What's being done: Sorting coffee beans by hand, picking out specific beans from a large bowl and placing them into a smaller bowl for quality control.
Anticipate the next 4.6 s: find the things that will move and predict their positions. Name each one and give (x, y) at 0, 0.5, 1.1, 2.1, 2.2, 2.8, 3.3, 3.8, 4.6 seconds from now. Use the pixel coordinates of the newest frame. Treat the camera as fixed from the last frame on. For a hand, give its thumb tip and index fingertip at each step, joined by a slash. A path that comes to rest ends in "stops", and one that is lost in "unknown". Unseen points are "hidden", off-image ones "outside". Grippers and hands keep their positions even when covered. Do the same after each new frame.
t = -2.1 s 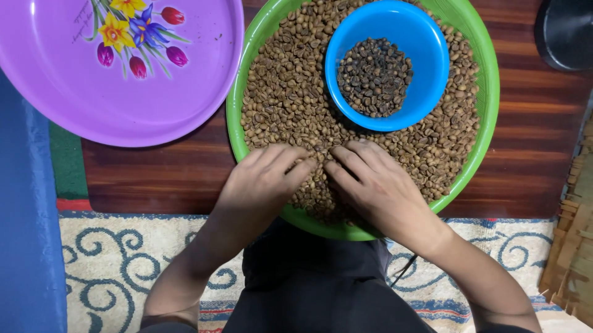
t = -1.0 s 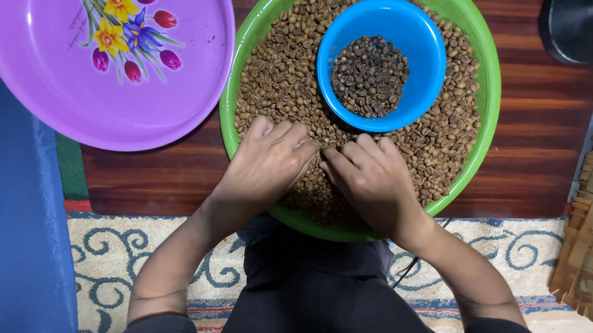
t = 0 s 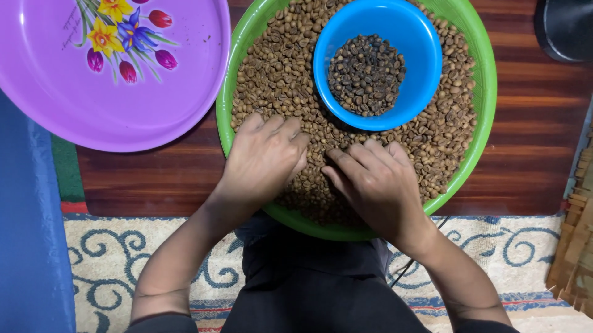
pile of light brown coffee beans: (322, 128) (333, 118) stops
left hand: (304, 146)/(299, 147) (332, 158)/(337, 153) (292, 141)/(297, 137) (355, 147)/(351, 136) (354, 143)/(352, 137) (362, 140)/(352, 139) (367, 139)/(352, 143) (362, 136)/(355, 140) (321, 132)/(315, 127)
right hand: (325, 164)/(330, 154) (338, 156)/(335, 158) (387, 96)/(397, 89) (403, 135)/(410, 136) (405, 139)/(409, 138) (394, 150)/(397, 145) (395, 154)/(397, 149) (388, 159)/(390, 152) (383, 124)/(389, 113)

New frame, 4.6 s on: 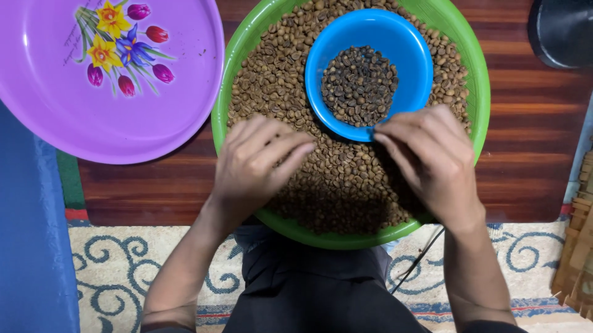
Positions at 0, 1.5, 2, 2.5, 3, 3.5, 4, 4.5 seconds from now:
small blue plastic bowl: (369, 75) (422, 69) stops
pile of light brown coffee beans: (320, 141) (320, 141) (341, 121) (343, 115) (345, 120) (344, 118) (336, 119) (336, 118)
left hand: (314, 145)/(308, 140) (309, 142)/(295, 133) (309, 100)/(337, 80) (333, 93)/(329, 92) (340, 100)/(328, 92) (328, 127)/(326, 114) (310, 163)/(313, 143) (297, 154)/(301, 137)
right hand: (375, 138)/(380, 127) (417, 143)/(419, 122) (401, 146)/(408, 127) (407, 138)/(412, 125) (402, 142)/(407, 130) (406, 153)/(412, 146) (339, 185)/(344, 147) (310, 174)/(310, 140)

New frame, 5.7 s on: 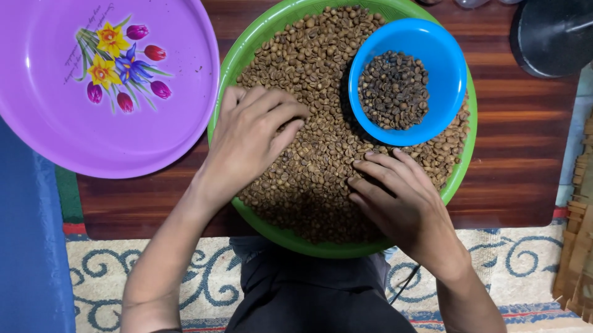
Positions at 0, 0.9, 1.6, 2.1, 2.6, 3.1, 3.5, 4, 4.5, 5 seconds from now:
left hand: (304, 126)/(307, 111) (316, 176)/(326, 168) (296, 149)/(306, 146) (322, 147)/(325, 142) (333, 183)/(340, 181) (262, 129)/(263, 116) (266, 124)/(268, 103) (289, 148)/(290, 134) (263, 176)/(249, 135) (295, 184)/(299, 160)
right hand: (355, 198)/(351, 184) (326, 173)/(327, 176) (399, 109)/(404, 104) (391, 150)/(395, 148) (339, 182)/(338, 176) (403, 115)/(401, 114) (388, 130)/(390, 126) (335, 180)/(337, 172) (279, 176)/(288, 104) (311, 189)/(307, 159)

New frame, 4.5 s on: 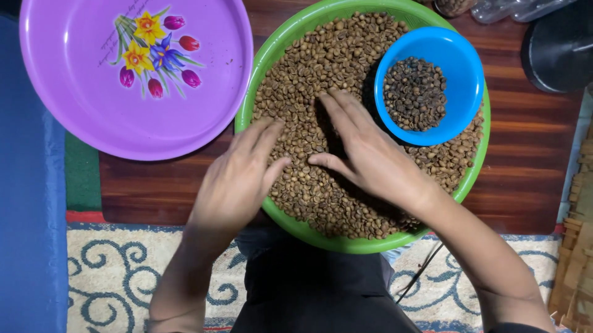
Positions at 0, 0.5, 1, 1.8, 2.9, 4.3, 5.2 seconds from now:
left hand: (290, 163)/(280, 123) (320, 173)/(326, 151) (288, 134)/(292, 112) (308, 125)/(320, 97) (256, 105)/(292, 79) (370, 169)/(381, 144) (241, 157)/(267, 128)
right hand: (308, 163)/(321, 95) (336, 179)/(333, 150) (381, 195)/(353, 170) (346, 162)/(337, 145) (364, 146)/(366, 134) (373, 169)/(371, 165) (396, 126)/(401, 112)

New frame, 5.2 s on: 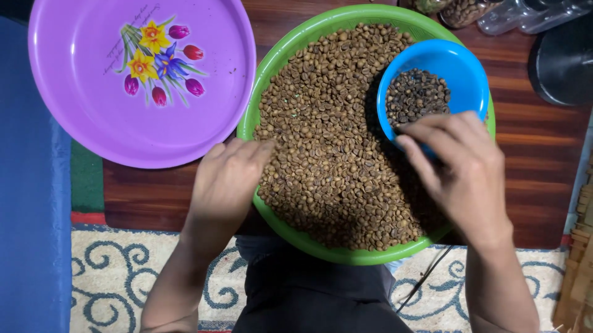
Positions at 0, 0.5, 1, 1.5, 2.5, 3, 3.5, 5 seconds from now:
left hand: (244, 168)/(270, 139) (266, 140)/(288, 112) (297, 132)/(298, 108) (313, 189)/(311, 160) (295, 131)/(324, 121) (360, 158)/(358, 149) (355, 170)/(355, 160) (363, 179)/(366, 172)
right hand: (399, 142)/(405, 129) (311, 143)/(320, 100) (302, 135)/(311, 108) (339, 188)/(331, 156) (381, 201)/(374, 170) (379, 171)/(382, 156) (385, 171)/(385, 154) (373, 183)/(377, 156)

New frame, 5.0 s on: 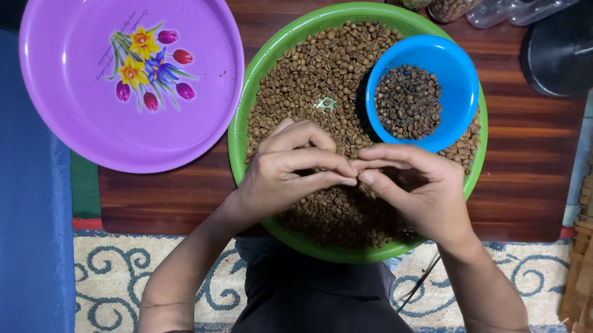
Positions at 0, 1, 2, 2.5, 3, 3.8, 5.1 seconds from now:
left hand: (351, 177)/(353, 170) (312, 179)/(309, 151) (310, 205)/(305, 173) (313, 177)/(312, 149) (280, 148)/(279, 111) (299, 200)/(300, 179) (333, 186)/(318, 155)
right hand: (363, 181)/(365, 153) (325, 195)/(324, 158) (327, 215)/(333, 181) (319, 196)/(317, 159) (294, 162)/(305, 110) (347, 219)/(340, 191) (356, 208)/(356, 188)

